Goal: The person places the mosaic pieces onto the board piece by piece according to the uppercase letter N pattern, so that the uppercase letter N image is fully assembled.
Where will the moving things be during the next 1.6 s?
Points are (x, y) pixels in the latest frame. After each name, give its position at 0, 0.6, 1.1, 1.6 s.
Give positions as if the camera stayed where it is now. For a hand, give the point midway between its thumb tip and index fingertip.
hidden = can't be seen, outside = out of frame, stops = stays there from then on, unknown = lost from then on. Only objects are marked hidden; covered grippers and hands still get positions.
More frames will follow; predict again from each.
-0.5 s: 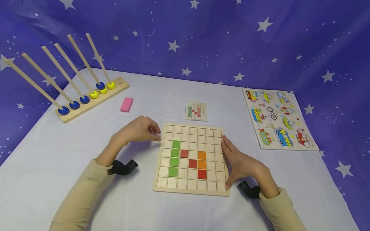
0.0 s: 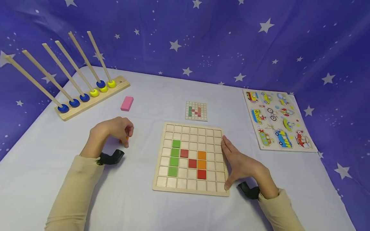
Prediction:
orange square mosaic tile: hidden (128, 130) (153, 125) (191, 139)
left hand: (125, 142) (126, 131) (152, 126) (187, 140)

